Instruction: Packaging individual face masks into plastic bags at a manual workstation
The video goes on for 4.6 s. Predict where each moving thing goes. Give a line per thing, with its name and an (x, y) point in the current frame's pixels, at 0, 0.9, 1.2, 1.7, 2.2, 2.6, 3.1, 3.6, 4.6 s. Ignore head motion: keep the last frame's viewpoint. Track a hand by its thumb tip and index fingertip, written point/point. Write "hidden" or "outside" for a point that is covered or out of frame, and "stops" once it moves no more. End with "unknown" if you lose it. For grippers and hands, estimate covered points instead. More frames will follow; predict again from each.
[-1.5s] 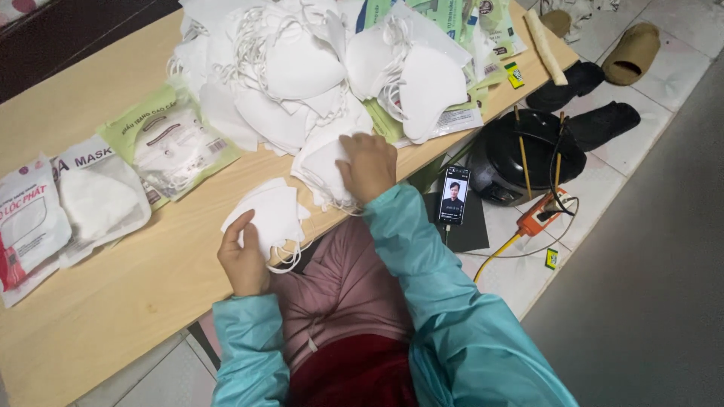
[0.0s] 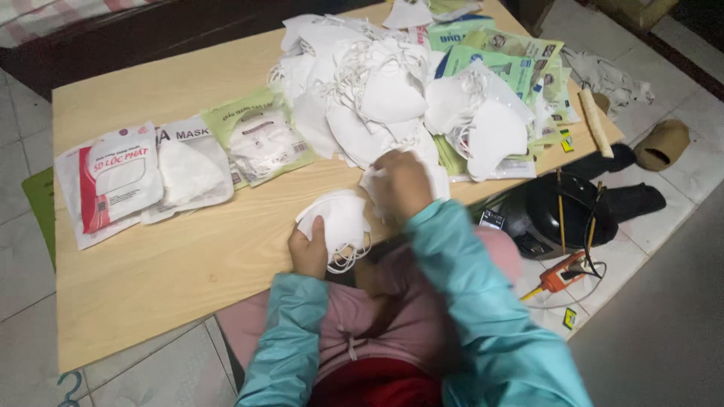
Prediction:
stack of white face masks: (337, 225) (334, 224) (328, 229) (314, 193) (319, 187) (318, 207) (318, 213) (324, 217) (340, 224)
white folded face mask: hidden (394, 102) (326, 196) (312, 182) (318, 177) hidden hidden hidden hidden
white folded face mask: hidden hidden hidden hidden (393, 176) (322, 174) (314, 207) (322, 213) hidden
white folded face mask: hidden hidden hidden hidden hidden hidden hidden (392, 177) (339, 215)
left hand: (319, 218)/(317, 214) (320, 219)/(314, 215) (312, 211)/(305, 209) (302, 174)/(291, 169) (302, 171)/(260, 126) (290, 186)/(296, 170) (299, 193)/(296, 186) (301, 200)/(298, 193) (321, 200)/(318, 197)
right hand: (374, 178)/(374, 166) (397, 130)/(399, 124) (347, 183)/(344, 170) (383, 151)/(385, 137) (408, 163)/(415, 156) (340, 158)/(342, 143) (347, 169)/(349, 144) (399, 174)/(413, 156) (356, 173)/(352, 162)

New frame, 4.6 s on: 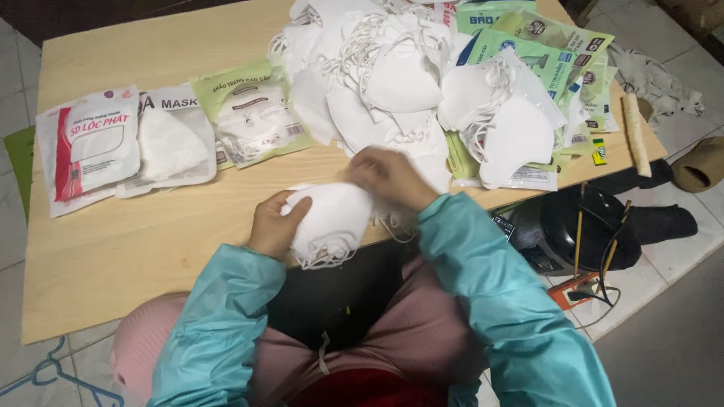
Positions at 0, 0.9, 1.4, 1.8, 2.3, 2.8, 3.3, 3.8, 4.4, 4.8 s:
stack of white face masks: (329, 226) (314, 208) (315, 204) stops
white folded face mask: (330, 215) (314, 199) (315, 194) (317, 194) (319, 196) (316, 194) (319, 197) hidden hidden hidden
white folded face mask: hidden hidden hidden (400, 175) (404, 174) (400, 151) (373, 157) (321, 196) stops
white folded face mask: hidden hidden hidden hidden hidden hidden hidden hidden (396, 164) (398, 143)
left hand: (310, 199)/(308, 195) (289, 186)/(285, 183) (281, 183)/(284, 174) (283, 184)/(288, 177) (284, 186)/(289, 180) (280, 188)/(277, 170) (292, 188)/(292, 175) (291, 190)/(293, 175) (292, 192)/(301, 181) (294, 190)/(301, 179)
right hand: (350, 174)/(347, 161) (420, 167)/(424, 156) (428, 144)/(427, 137) (421, 170)/(429, 143) (428, 153)/(431, 144) (428, 129)/(429, 110) (384, 141)/(386, 121) (398, 149)/(393, 128) (419, 159)/(422, 143) (424, 124)/(425, 114)

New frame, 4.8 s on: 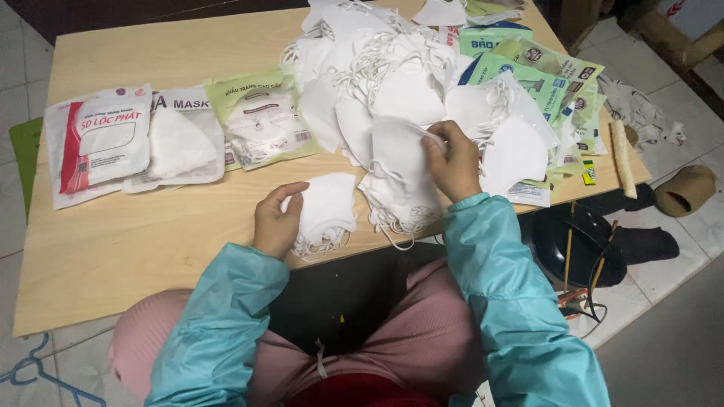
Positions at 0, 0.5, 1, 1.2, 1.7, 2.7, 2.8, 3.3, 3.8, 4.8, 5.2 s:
white folded face mask: (402, 155) (340, 203) (329, 203) (330, 205) (355, 173) (322, 198) (322, 199) (322, 200) hidden hidden hidden
white folded face mask: hidden hidden hidden hidden hidden (395, 179) (395, 179) (390, 180) (317, 178) (312, 204) (308, 202)
left hand: (299, 196)/(307, 185) (302, 187)/(312, 188) (290, 186)/(292, 185) (289, 185)/(298, 188) (285, 184)/(293, 187) (294, 197)/(301, 185) (293, 198)/(302, 187) (292, 199)/(298, 186) (254, 178)/(287, 186) (296, 192)/(291, 190) (295, 193)/(285, 187)
right hand: (427, 138)/(429, 129) (363, 180)/(361, 172) (362, 190)/(363, 173) (353, 195)/(353, 172) (381, 154)/(382, 150) (416, 177)/(424, 157) (415, 173)/(420, 159) (409, 170)/(413, 161) (348, 156)/(352, 156) (416, 182)/(423, 163) (415, 173)/(413, 156)

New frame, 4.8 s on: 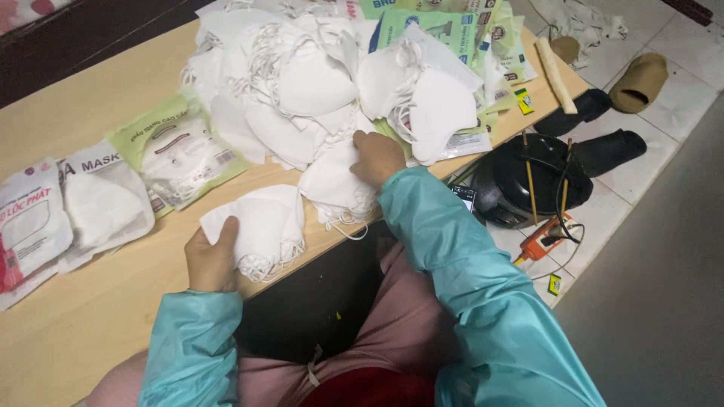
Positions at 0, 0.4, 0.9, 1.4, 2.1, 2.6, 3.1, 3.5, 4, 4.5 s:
stack of white face masks: (262, 230) (259, 230) (244, 227) (242, 231) (274, 226) (276, 226) (278, 227) (274, 221) (271, 220) (281, 229)
white folded face mask: (258, 223) (254, 222) (227, 220) hidden hidden hidden hidden hidden hidden hidden
white folded face mask: (338, 177) (333, 176) (260, 152) (231, 220) (272, 217) (273, 214) hidden hidden hidden hidden
white folded face mask: hidden hidden hidden hidden (338, 172) (319, 164) (273, 213) (266, 209) (261, 207) hidden
white folded face mask: hidden hidden hidden hidden hidden hidden hidden (342, 174) (323, 160) (284, 211)
left hand: (234, 218)/(230, 216) (233, 219)/(222, 215) (204, 217)/(204, 206) (215, 217)/(205, 211) (241, 222)/(242, 204) (243, 211)/(242, 204) (250, 214)/(249, 209) (238, 215)/(230, 214) (231, 215)/(187, 193) (247, 213)/(243, 202)
right hand: (354, 168)/(357, 146) (353, 158)/(346, 142) (282, 152)/(291, 143) (248, 193)/(253, 176) (351, 159)/(347, 131) (323, 143)/(329, 137) (291, 181)/(298, 168) (355, 158)/(356, 135) (336, 123)/(336, 115) (286, 178)/(289, 171)

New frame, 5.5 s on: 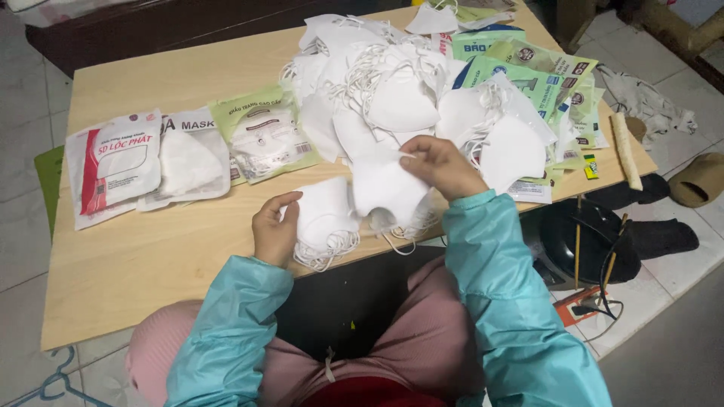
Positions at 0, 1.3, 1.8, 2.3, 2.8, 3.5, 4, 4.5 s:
white folded face mask: (387, 184) (328, 214) hidden hidden hidden hidden hidden hidden
white folded face mask: hidden (398, 181) (325, 216) (327, 213) (311, 213) hidden hidden hidden
white folded face mask: hidden hidden hidden (392, 194) (349, 149) (295, 210) (309, 210) (320, 210)
left hand: (295, 205)/(299, 193) (302, 206)/(303, 197) (302, 202)/(301, 200) (306, 204)/(303, 198) (289, 205)/(286, 202) (297, 191)/(297, 185) (308, 207)/(300, 199) (306, 209)/(300, 188)
right hand: (401, 160)/(398, 151) (420, 155)/(420, 149) (340, 188)/(340, 180) (405, 189)/(412, 170) (368, 158)/(369, 145) (307, 198)/(307, 180) (396, 188)/(400, 169) (416, 174)/(408, 164)

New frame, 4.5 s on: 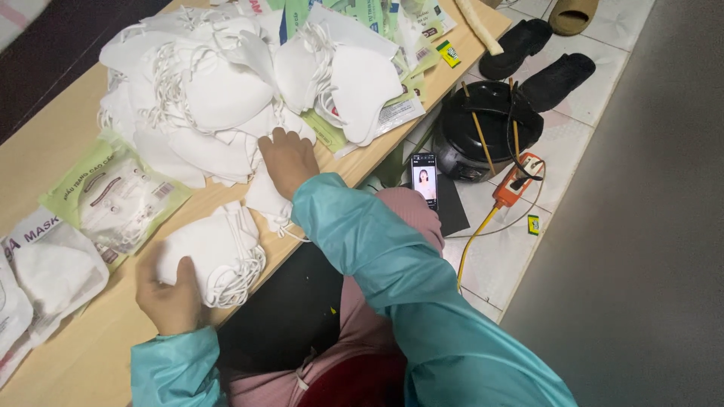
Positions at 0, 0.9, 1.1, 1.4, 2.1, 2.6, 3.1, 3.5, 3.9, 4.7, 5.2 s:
stack of white face masks: (213, 254) (222, 252) (223, 250) (225, 249) (221, 255) (226, 251) (228, 250) (229, 250) (224, 254) stops
white folded face mask: hidden hidden (279, 189) (284, 185) (243, 194) (222, 241) (224, 240) (224, 240) hidden hidden hidden
white folded face mask: hidden hidden hidden hidden hidden hidden (283, 187) (284, 188) (258, 211) (224, 241) hidden
white folded face mask: hidden hidden hidden hidden hidden hidden hidden hidden hidden (284, 184) (236, 195)
left hand: (181, 259)/(161, 244) (194, 247)/(191, 244) (203, 250)/(188, 245) (194, 251)/(178, 246) (182, 251)/(165, 237) (191, 250)/(172, 238) (197, 251)/(191, 237) (197, 252)/(192, 238) (179, 246)/(192, 238) (191, 250)/(185, 244) (186, 246)/(183, 239)
right hand: (283, 157)/(270, 151) (242, 184)/(238, 173) (284, 173)/(284, 144) (301, 163)/(302, 145) (268, 157)/(264, 150) (277, 178)/(277, 164) (303, 182)/(307, 172) (302, 180)/(303, 172) (262, 192)/(261, 183) (302, 174)/(304, 148) (258, 161)/(258, 154)

